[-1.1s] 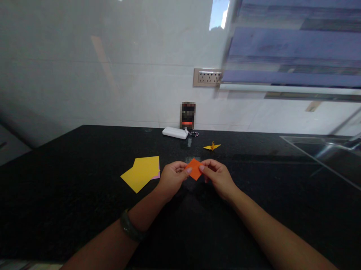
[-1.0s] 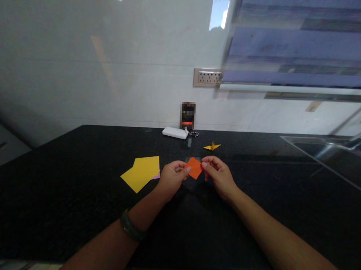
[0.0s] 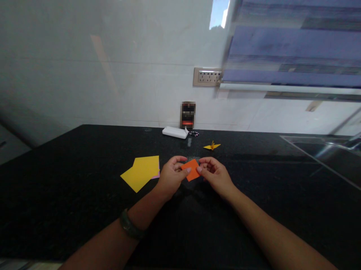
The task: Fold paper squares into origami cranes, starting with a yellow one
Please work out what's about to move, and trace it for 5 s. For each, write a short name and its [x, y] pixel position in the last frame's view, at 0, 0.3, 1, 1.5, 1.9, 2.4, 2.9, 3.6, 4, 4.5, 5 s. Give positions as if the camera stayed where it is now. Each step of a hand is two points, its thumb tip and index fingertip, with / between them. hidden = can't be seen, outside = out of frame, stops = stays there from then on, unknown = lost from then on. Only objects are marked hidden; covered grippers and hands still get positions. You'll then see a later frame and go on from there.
orange folded origami paper: [191, 170] [191, 169] [192, 169] [193, 165] [194, 165] [194, 164] [195, 166] [198, 175] stops
left hand: [193, 168]/[186, 160] [192, 166]/[185, 160] [197, 176]/[195, 172] [190, 164]/[192, 166] [190, 164]/[193, 166] [192, 165]/[194, 166] [193, 166]/[195, 168] [194, 170]/[195, 164] [194, 169]/[195, 167] [195, 169]/[194, 170] [193, 167]/[193, 170]
right hand: [197, 169]/[199, 163] [197, 172]/[198, 165] [197, 169]/[201, 163] [198, 167]/[203, 164] [198, 166]/[202, 165] [199, 166]/[203, 165] [199, 167]/[201, 165] [200, 168]/[199, 170] [200, 169]/[199, 171] [197, 171]/[198, 172] [199, 169]/[194, 167]

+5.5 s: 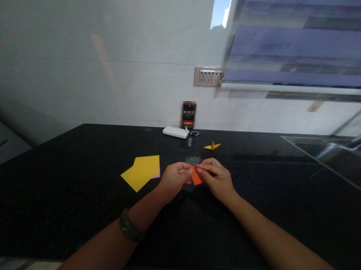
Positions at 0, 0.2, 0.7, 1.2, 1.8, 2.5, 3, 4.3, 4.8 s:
orange folded origami paper: [197, 175] [197, 176] [196, 178] [196, 178] [193, 175] [190, 176] [191, 179] [192, 176] [194, 176]
left hand: [197, 170]/[194, 171] [196, 170]/[194, 171] [194, 171]/[194, 173] [193, 168]/[194, 172] [192, 167]/[193, 168] [190, 167]/[192, 170] [192, 170]/[192, 173] [191, 165]/[189, 170] [194, 168]/[193, 174]
right hand: [200, 170]/[195, 167] [198, 172]/[192, 169] [199, 178]/[192, 177] [200, 178]/[194, 177] [197, 173]/[197, 173] [197, 180]/[188, 176] [197, 181]/[189, 182] [194, 174]/[195, 180] [196, 173]/[199, 178]

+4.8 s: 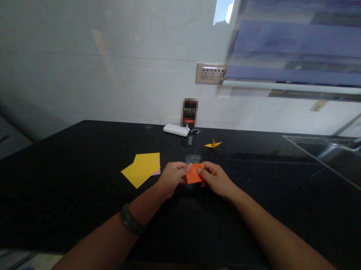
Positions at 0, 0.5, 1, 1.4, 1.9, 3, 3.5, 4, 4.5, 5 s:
orange folded origami paper: [194, 173] [197, 178] [192, 167] [192, 167] [195, 167] [198, 169] [199, 170] [202, 170] [198, 168] [197, 166]
left hand: [194, 166]/[193, 172] [198, 175]/[196, 179] [192, 166]/[192, 169] [192, 167]/[193, 168] [196, 169]/[198, 170] [198, 174]/[199, 178] [198, 176]/[198, 181] [195, 173]/[195, 178] [193, 164]/[193, 166] [192, 163]/[190, 165]
right hand: [197, 170]/[199, 176] [198, 170]/[198, 173] [199, 179]/[193, 167] [200, 174]/[195, 172] [201, 166]/[199, 170] [195, 171]/[198, 173] [198, 167]/[201, 173] [196, 172]/[198, 172] [195, 171]/[195, 174] [197, 169]/[196, 167]

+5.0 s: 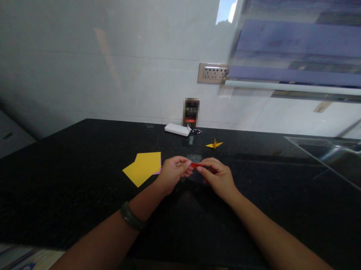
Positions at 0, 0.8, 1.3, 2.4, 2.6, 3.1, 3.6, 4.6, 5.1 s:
left hand: [193, 162]/[191, 164] [195, 167]/[195, 166] [197, 169]/[195, 160] [192, 163]/[194, 154] [194, 164]/[197, 158] [194, 164]/[196, 158] [195, 164]/[197, 162] [193, 163]/[194, 163] [196, 167]/[192, 172]
right hand: [198, 169]/[197, 166] [199, 167]/[199, 170] [197, 172]/[197, 175] [199, 170]/[194, 166] [200, 169]/[196, 167] [200, 170]/[195, 171] [200, 168]/[199, 172] [195, 169]/[195, 172] [195, 170]/[197, 175]

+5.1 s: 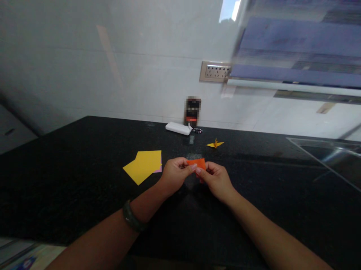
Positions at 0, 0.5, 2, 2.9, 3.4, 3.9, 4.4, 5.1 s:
orange folded origami paper: [197, 164] [197, 164] [198, 169] [197, 173] [197, 178] stops
left hand: [197, 166]/[193, 171] [196, 164]/[193, 172] [197, 165]/[198, 164] [196, 165]/[197, 168] [198, 166]/[196, 170] [196, 164]/[196, 166] [200, 169]/[196, 169] [198, 168]/[193, 174]
right hand: [196, 169]/[198, 174] [196, 168]/[197, 173] [203, 168]/[197, 163] [205, 175]/[195, 168] [205, 177]/[193, 174] [197, 171]/[199, 176] [198, 171]/[201, 178] [195, 175]/[198, 183]

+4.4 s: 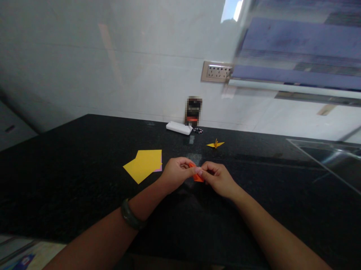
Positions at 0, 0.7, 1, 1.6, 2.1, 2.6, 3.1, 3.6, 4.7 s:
orange folded origami paper: [197, 173] [198, 176] [198, 176] [197, 174] [197, 172] [196, 168] [195, 164] [202, 167] [200, 171]
left hand: [200, 168]/[196, 169] [198, 168]/[194, 174] [199, 167]/[196, 174] [196, 167]/[193, 171] [195, 165]/[192, 172] [192, 158]/[191, 165] [191, 157]/[190, 164] [203, 172]/[201, 180] [199, 168]/[195, 164]
right hand: [198, 171]/[201, 177] [195, 175]/[198, 182] [197, 173]/[201, 182] [197, 172]/[200, 179] [198, 171]/[199, 176] [202, 164]/[201, 175] [199, 168]/[199, 171] [204, 163]/[203, 160] [200, 168]/[199, 164]

